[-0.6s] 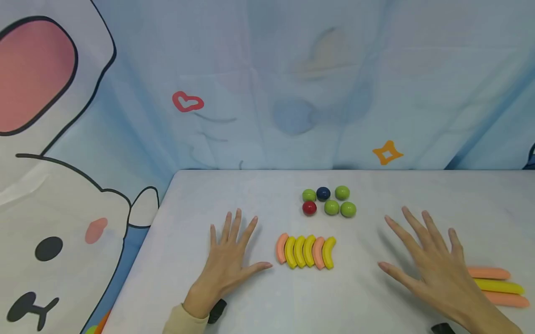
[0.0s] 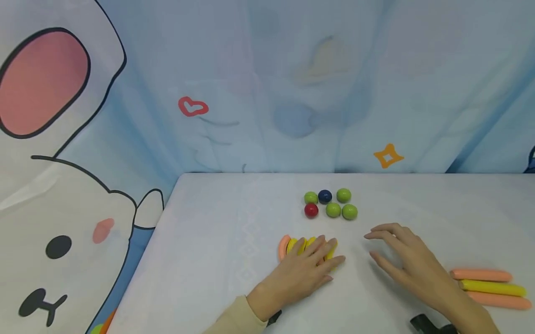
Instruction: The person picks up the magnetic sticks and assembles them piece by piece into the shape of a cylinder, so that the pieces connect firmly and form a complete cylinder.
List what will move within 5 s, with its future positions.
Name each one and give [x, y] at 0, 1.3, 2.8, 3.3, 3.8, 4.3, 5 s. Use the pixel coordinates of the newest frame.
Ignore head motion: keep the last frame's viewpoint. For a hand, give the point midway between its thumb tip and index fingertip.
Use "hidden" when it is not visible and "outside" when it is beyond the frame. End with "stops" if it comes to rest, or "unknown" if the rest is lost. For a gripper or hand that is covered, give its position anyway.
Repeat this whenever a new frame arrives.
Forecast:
red magnetic ball: [311, 211] [311, 211] [309, 212] [325, 236] [342, 248] [337, 247] [337, 249]
curved yellow magnetic stick: [330, 253] hidden [297, 243] [306, 258] [312, 250] [313, 248] [317, 248]
curved yellow magnetic stick: [310, 242] [293, 243] [270, 243] stops
curved yellow magnetic stick: [302, 246] [284, 243] [261, 245] stops
curved yellow magnetic stick: [291, 247] [274, 247] [252, 246] stops
curved pink magnetic stick: [283, 248] [266, 247] [244, 243] stops
left hand: [349, 263] [321, 253] [309, 244] [319, 255] [327, 249] stops
right hand: [378, 244] [367, 253] [321, 220] [335, 241] [349, 252] [344, 250] [343, 251]

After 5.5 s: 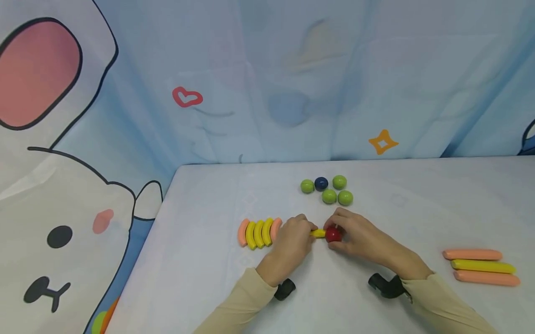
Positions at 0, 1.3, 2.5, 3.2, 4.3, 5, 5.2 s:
red magnetic ball: [334, 235] [339, 237] [340, 239] [342, 238] hidden [369, 263] [369, 264]
green magnetic ball: [329, 197] [329, 197] [329, 197] [329, 197] [329, 197] [329, 208] [325, 219]
curved yellow magnetic stick: [315, 234] [319, 232] [321, 230] [323, 233] [342, 236] [354, 239] [351, 241]
left hand: [327, 232] [328, 231] [330, 230] [332, 232] [337, 206] [342, 207] [339, 217]
right hand: [338, 237] [339, 234] [346, 238] [338, 233] [357, 248] [368, 247] [366, 243]

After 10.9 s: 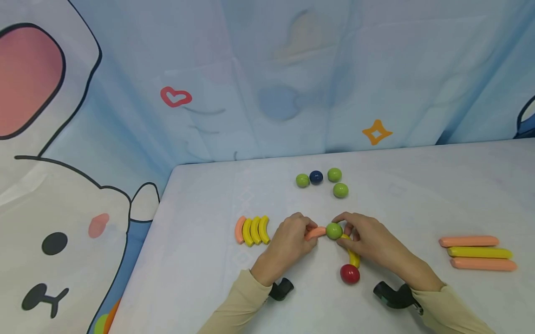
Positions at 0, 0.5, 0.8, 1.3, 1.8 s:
green magnetic ball: [334, 231] [342, 233] [349, 235] [357, 233] [372, 235]
curved yellow magnetic stick: [354, 255] [356, 261] [360, 263] [363, 260] [373, 262]
curved pink magnetic stick: [314, 233] [319, 229] [326, 229] [334, 224] [350, 222]
left hand: [329, 232] [329, 231] [335, 231] [327, 223] [314, 183]
right hand: [348, 232] [358, 234] [351, 232] [356, 228] [372, 227]

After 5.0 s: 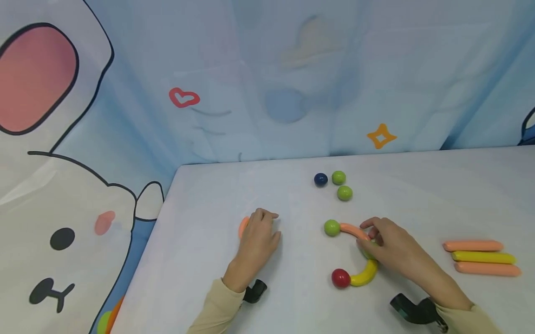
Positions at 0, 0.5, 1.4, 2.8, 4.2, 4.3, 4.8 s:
red magnetic ball: [340, 278] [340, 278] [340, 278] [331, 270] [323, 264] stops
green magnetic ball: [369, 250] [369, 252] [368, 253] [373, 256] [368, 259] [368, 259] [365, 263]
curved yellow magnetic stick: [366, 275] [366, 275] [365, 277] [349, 277] [347, 274] stops
curved yellow magnetic stick: [275, 232] [283, 233] [314, 235] [321, 248] [318, 248] [317, 248] [320, 242]
left hand: [292, 223] [300, 231] [331, 234] [336, 242] [351, 224] stops
right hand: [371, 232] [370, 233] [371, 233] [345, 271] [373, 259] [374, 259] [374, 267]

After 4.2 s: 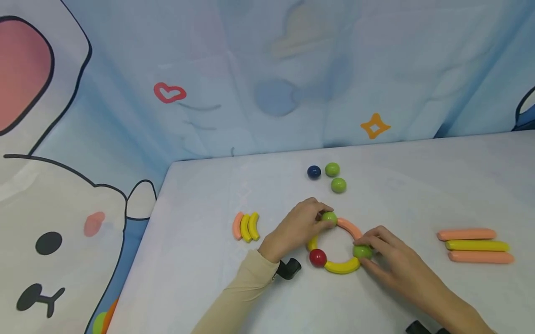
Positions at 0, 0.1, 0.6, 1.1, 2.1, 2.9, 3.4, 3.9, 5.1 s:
red magnetic ball: [318, 258] [318, 258] [315, 257] [308, 257] [301, 250] stops
green magnetic ball: [362, 251] [362, 252] [359, 256] [353, 259] [342, 249] stops
green magnetic ball: [329, 219] [329, 219] [329, 221] [326, 222] [316, 215] stops
curved yellow magnetic stick: [342, 267] [342, 268] [339, 269] [332, 270] [323, 260] stops
curved pink magnetic stick: [350, 227] [350, 228] [349, 229] [345, 230] [334, 222] stops
curved yellow magnetic stick: [313, 242] [312, 243] [315, 236] [310, 231] [300, 225] stops
long straight pink magnetic stick: [467, 235] [467, 235] [467, 235] [467, 235] [467, 235] [467, 235] [451, 226] [333, 201] [317, 200]
left hand: [346, 217] [346, 219] [344, 220] [325, 256] [318, 249] [317, 223] stops
right hand: [367, 252] [369, 252] [368, 259] [360, 263] [350, 251] [461, 231] [443, 223] [344, 202] [327, 198]

